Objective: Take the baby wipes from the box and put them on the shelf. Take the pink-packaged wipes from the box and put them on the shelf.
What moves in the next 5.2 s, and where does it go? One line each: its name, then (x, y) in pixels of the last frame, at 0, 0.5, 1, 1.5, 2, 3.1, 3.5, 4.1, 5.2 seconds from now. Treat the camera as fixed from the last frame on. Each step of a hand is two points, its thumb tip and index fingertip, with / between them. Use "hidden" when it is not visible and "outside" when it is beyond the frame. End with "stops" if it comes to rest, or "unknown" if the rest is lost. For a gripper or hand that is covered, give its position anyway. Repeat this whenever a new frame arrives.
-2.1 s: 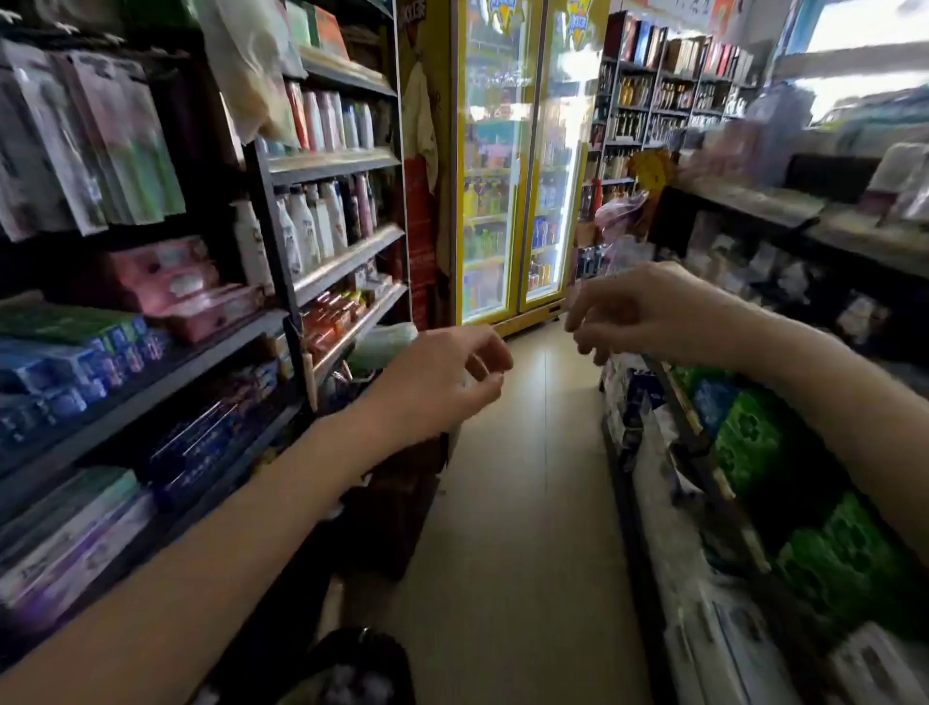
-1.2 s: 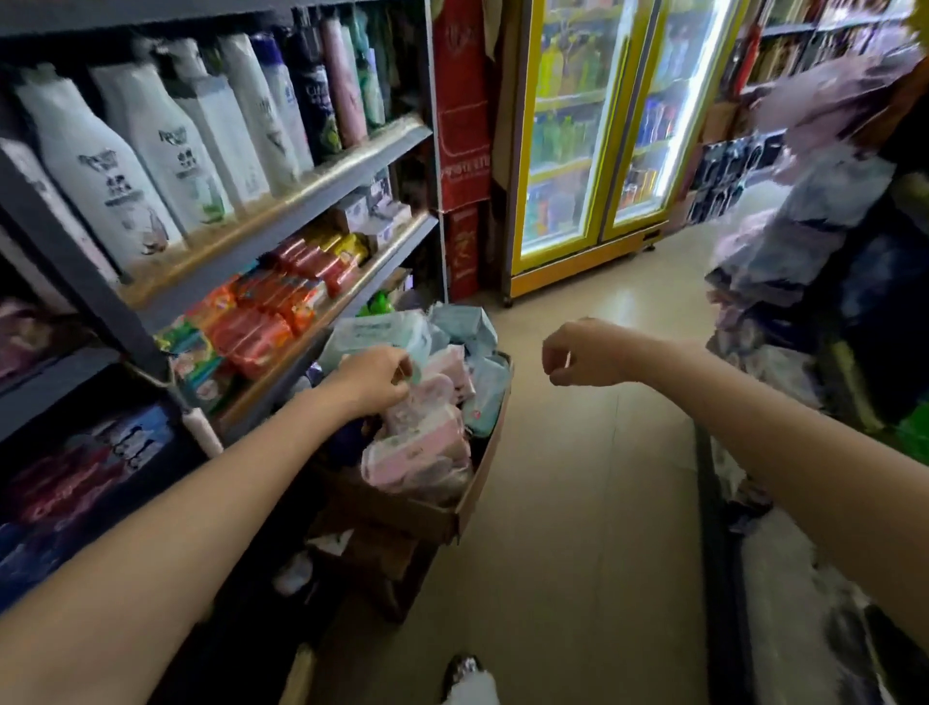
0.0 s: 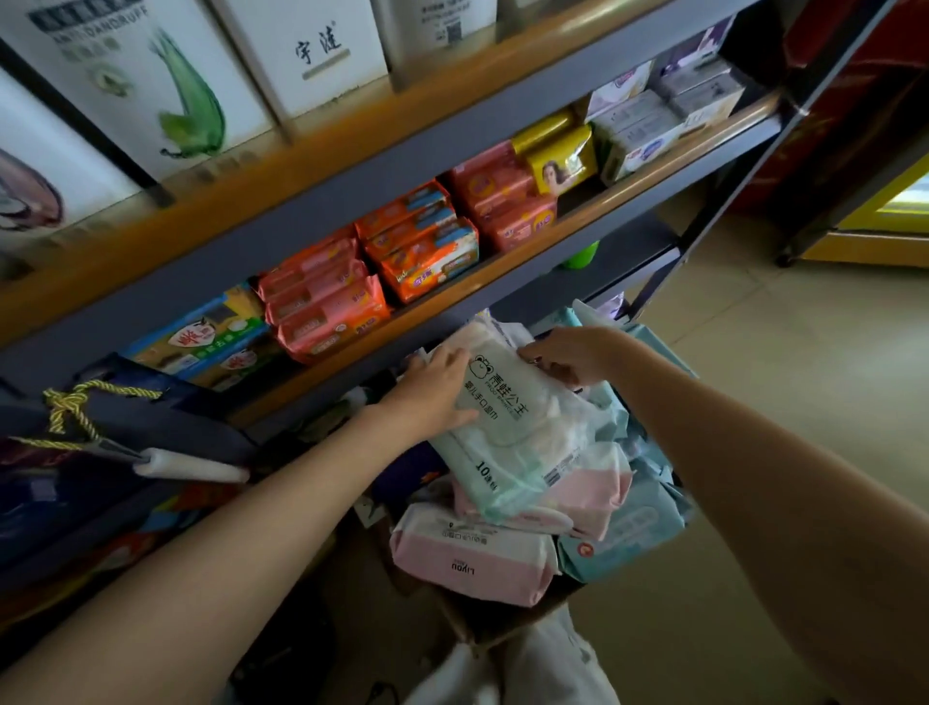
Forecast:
white-green Baby wipes bag: (508, 417) (591, 378) hidden hidden hidden hidden hidden hidden hidden
pink wipes pack: (573, 497) (573, 497) hidden hidden hidden hidden hidden (571, 487) outside
left hand: (477, 411)/(464, 357) (523, 279)/(523, 228) unknown
right hand: (516, 358)/(528, 374) (596, 346)/(638, 357) unknown

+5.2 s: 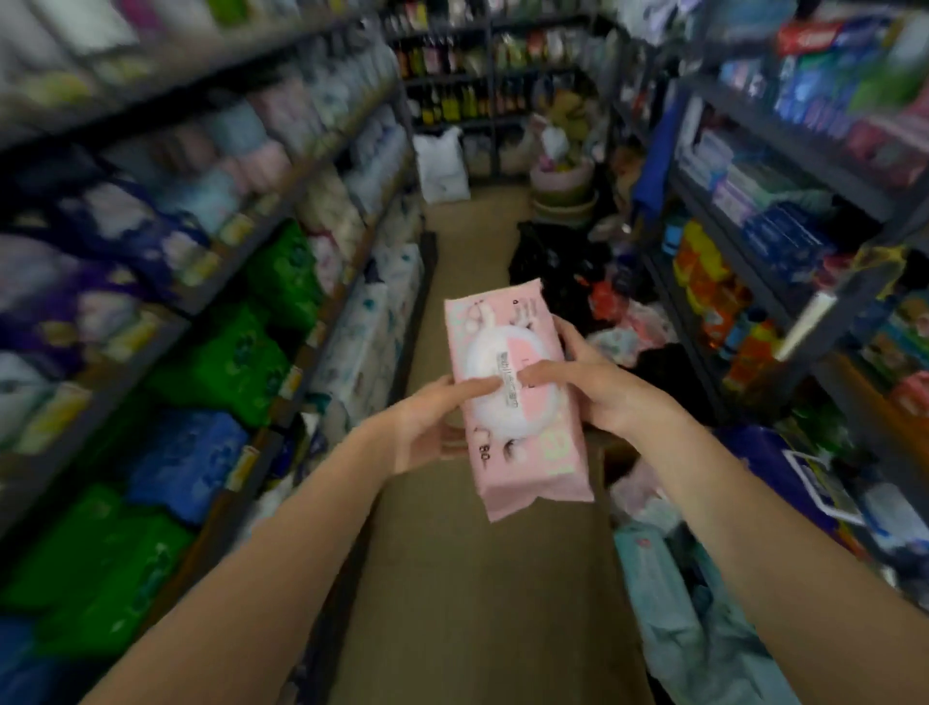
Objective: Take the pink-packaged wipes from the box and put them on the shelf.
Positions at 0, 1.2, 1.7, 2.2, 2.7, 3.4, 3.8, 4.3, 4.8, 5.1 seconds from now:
pink wipes pack: (515, 395) hidden hidden hidden outside stops
pink wipes pack: (666, 469) (666, 469) (666, 469) (666, 469) (666, 469) (666, 469) (666, 469) (658, 477) (632, 469) (571, 392)

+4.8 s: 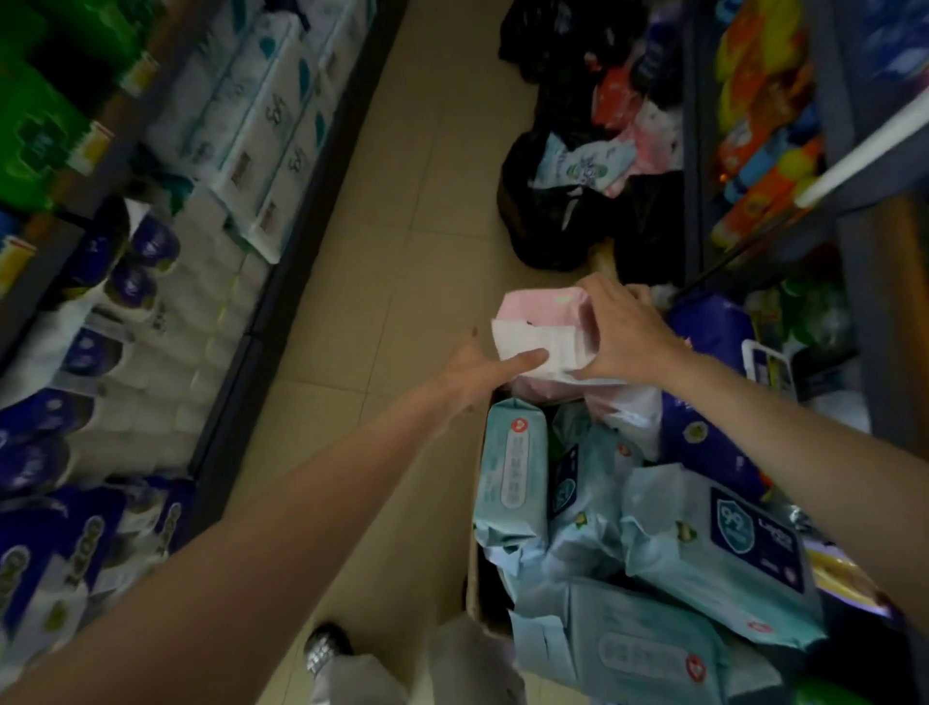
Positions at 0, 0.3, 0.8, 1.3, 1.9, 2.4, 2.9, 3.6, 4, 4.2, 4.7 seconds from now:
pink wipes pack: (546, 334) (447, 210) hidden hidden hidden hidden hidden hidden hidden hidden hidden
left hand: (544, 355)/(500, 332) (492, 243)/(371, 103) unknown
right hand: (564, 366)/(576, 298) (428, 262)/(468, 167) unknown

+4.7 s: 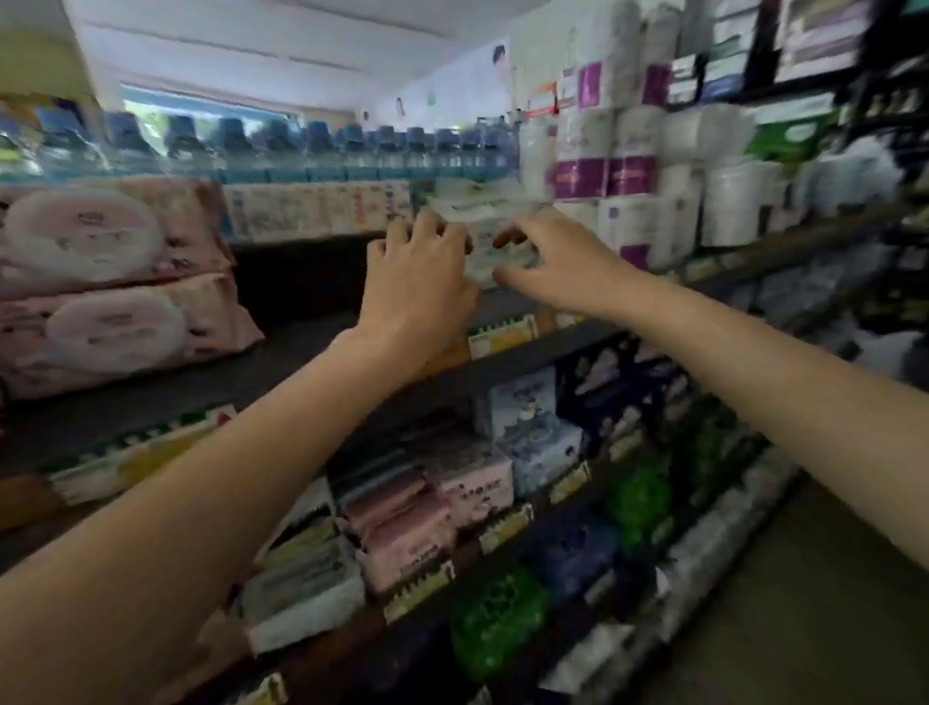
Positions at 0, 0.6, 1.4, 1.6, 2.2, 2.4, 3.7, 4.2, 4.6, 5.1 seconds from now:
pink wipes pack: hidden outside outside outside outside outside (227, 136) (111, 348) (138, 356) (139, 356)

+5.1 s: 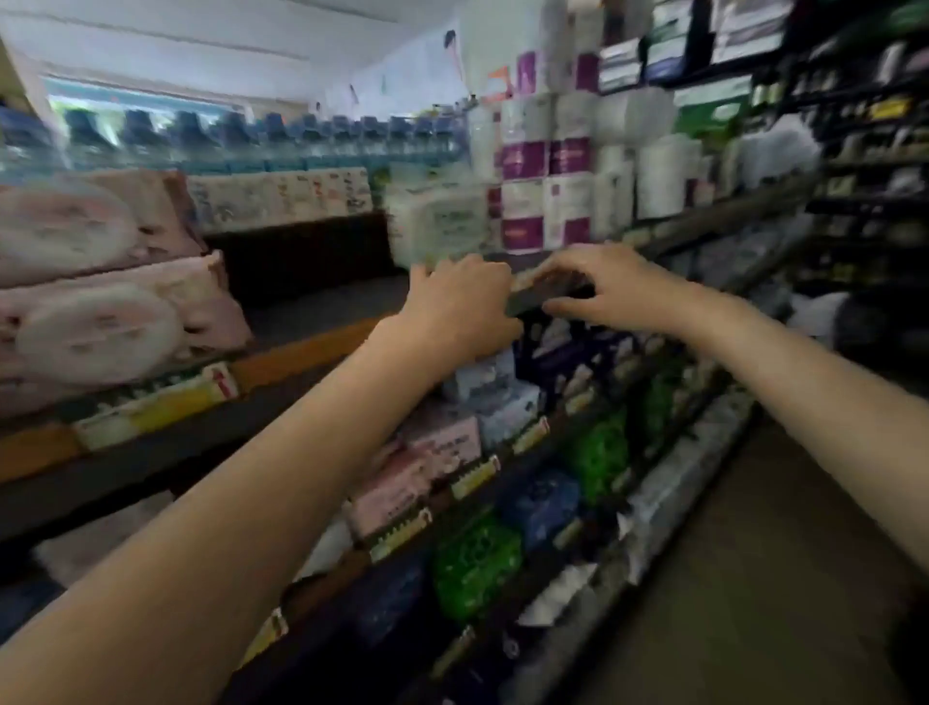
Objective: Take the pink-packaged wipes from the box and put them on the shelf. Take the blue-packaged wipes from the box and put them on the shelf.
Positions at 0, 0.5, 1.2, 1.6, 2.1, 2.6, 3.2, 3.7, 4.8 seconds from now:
light blue wipes pack: hidden hidden hidden outside outside (599, 129) (306, 175) (284, 242) hidden
left hand: (522, 313)/(500, 283) outside outside outside outside (625, 190)/(556, 155) (235, 191)/(185, 153) (229, 233)/(228, 221) (877, 544)/(880, 539)

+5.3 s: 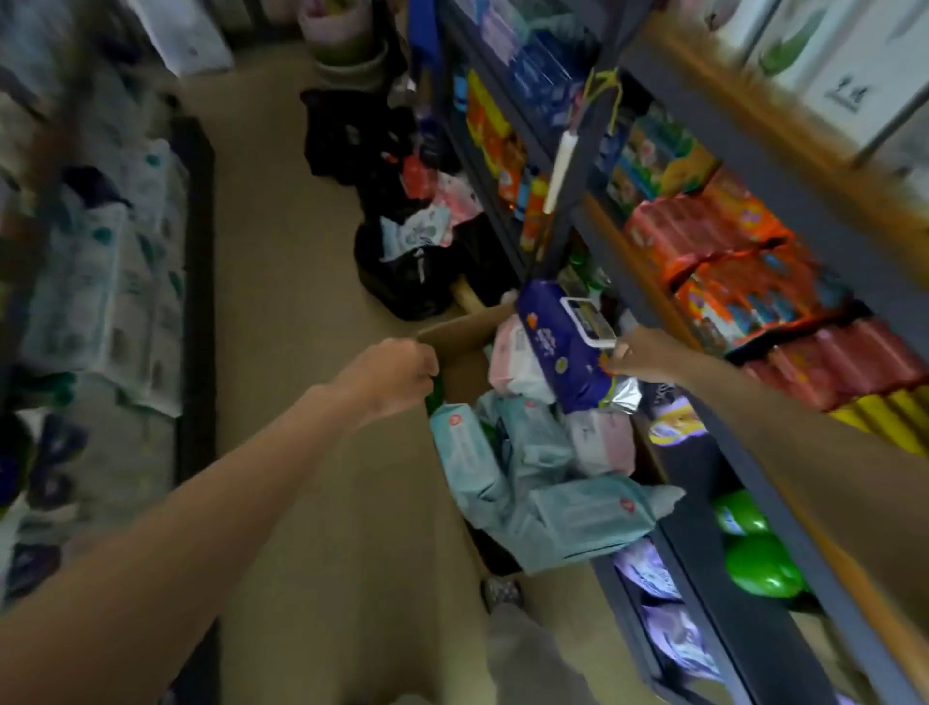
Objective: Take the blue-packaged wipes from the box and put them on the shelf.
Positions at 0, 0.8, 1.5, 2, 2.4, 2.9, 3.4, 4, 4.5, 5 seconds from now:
light blue wipes pack: (592, 517) (555, 478) outside hidden hidden hidden hidden hidden hidden hidden
left hand: (425, 370)/(431, 368) (518, 474)/(507, 412) outside unknown
right hand: (603, 369)/(620, 376) (553, 475)/(522, 421) outside unknown

